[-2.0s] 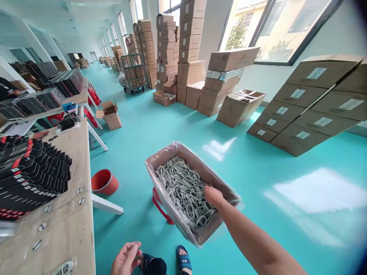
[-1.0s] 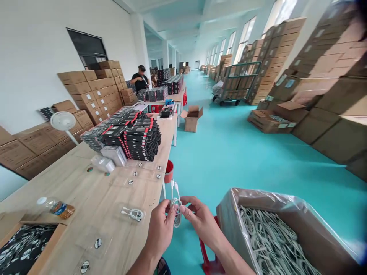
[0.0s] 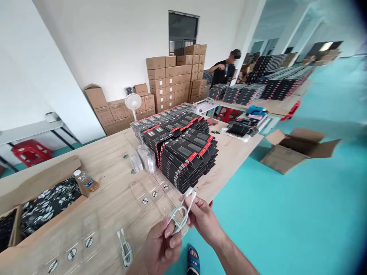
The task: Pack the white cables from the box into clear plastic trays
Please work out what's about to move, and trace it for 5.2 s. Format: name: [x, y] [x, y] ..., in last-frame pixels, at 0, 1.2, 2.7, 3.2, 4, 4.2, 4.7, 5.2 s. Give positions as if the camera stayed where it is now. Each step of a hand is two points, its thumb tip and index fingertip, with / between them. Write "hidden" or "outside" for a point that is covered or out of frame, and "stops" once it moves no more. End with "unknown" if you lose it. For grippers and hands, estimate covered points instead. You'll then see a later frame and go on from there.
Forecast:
coiled white cable: [180, 215] [126, 213] [136, 208] [131, 206] [129, 223] [128, 228] [128, 231] [129, 227]
clear plastic tray with round sticker: [144, 199] [144, 199] [137, 201] [133, 205] [131, 222] stops
left hand: [166, 215]/[166, 235] [127, 212]/[124, 228] [134, 194]/[125, 194] [120, 198]/[125, 196] [112, 214]/[117, 214] [114, 212]/[119, 212] [114, 214]/[116, 218] [117, 210]/[120, 203]
right hand: [185, 196]/[179, 201] [129, 201]/[130, 207] [134, 209]/[135, 213] [128, 206]/[129, 204] unknown

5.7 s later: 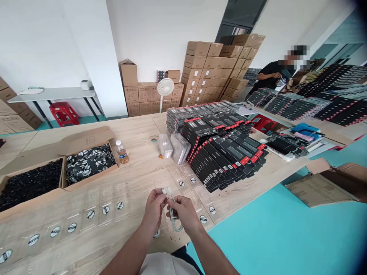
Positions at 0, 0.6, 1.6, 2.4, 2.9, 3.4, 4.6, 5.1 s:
coiled white cable: [174, 215] [168, 212] [172, 208] [171, 207] [172, 207] [172, 213] stops
left hand: [168, 194]/[165, 193] [163, 186]/[160, 192] [168, 187]/[163, 182] [166, 185]/[164, 187] [166, 185]/[163, 188] [170, 189]/[168, 193] [174, 202]/[168, 186] [175, 205]/[169, 187]
right hand: [168, 198]/[170, 205] [166, 203]/[167, 205] [171, 193]/[173, 199] [177, 211]/[174, 202] [181, 214]/[178, 202] [178, 222]/[173, 205] [175, 215]/[174, 205] [176, 218]/[172, 207]

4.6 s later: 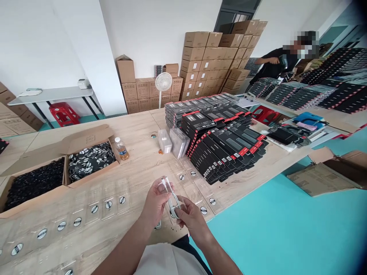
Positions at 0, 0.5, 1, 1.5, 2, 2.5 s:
coiled white cable: [172, 202] [171, 204] [174, 220] [176, 234] [177, 238] [174, 214]
clear plastic tray with round sticker: [172, 202] [171, 204] [174, 219] [176, 231] [177, 234] [174, 211]
left hand: [173, 194]/[166, 179] [173, 197]/[167, 180] [178, 206]/[178, 199] [189, 229]/[184, 211] [191, 230]/[188, 210] [180, 204]/[179, 191]
right hand: [174, 206]/[173, 197] [174, 209]/[172, 199] [181, 196]/[178, 181] [187, 215]/[189, 218] [194, 219]/[201, 230] [183, 190]/[185, 197]

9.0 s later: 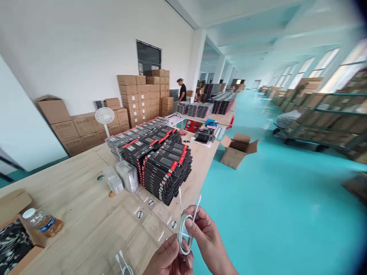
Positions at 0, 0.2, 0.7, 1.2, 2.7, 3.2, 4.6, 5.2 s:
coiled white cable: [186, 228] [179, 200] [174, 197] [131, 214] [168, 208] [143, 209] [132, 225] [133, 238]
clear plastic tray with round sticker: [138, 213] [138, 213] [138, 213] hidden hidden [133, 224] [131, 247] [132, 239]
left hand: [178, 237]/[186, 247] [170, 207]/[176, 219] [162, 199]/[166, 215] [124, 214]/[126, 229] unknown
right hand: [188, 218]/[187, 215] [180, 195]/[174, 180] [173, 180]/[172, 188] [138, 203]/[135, 203] [161, 200]/[163, 206] [136, 214]/[140, 212] [129, 227]/[132, 232] [121, 231]/[126, 235]

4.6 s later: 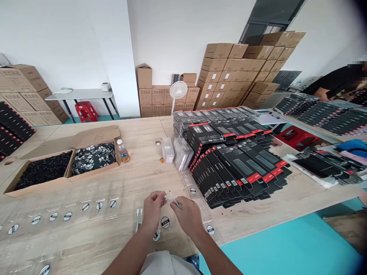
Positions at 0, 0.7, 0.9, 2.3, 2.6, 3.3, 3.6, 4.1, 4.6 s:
coiled white cable: [175, 203] [174, 215] [173, 216] [174, 207] [173, 207] [165, 199] [167, 198] [167, 194] [168, 201]
clear plastic tray with round sticker: [165, 215] [168, 211] [169, 210] [172, 205] [172, 204] [165, 200] [167, 198] [167, 195] [168, 201]
left hand: [164, 192]/[166, 195] [166, 191]/[163, 193] [166, 190]/[164, 194] [167, 190]/[163, 183] [170, 191]/[166, 185] [170, 190]/[167, 193] [167, 185]/[165, 187] [161, 180]/[159, 182] [160, 180]/[158, 183]
right hand: [173, 202]/[173, 209] [166, 200]/[168, 207] [164, 200]/[167, 208] [174, 193]/[172, 200] [176, 197]/[176, 204] [172, 196]/[170, 200] [173, 197]/[172, 199] [172, 202]/[170, 207] [172, 210]/[172, 200]

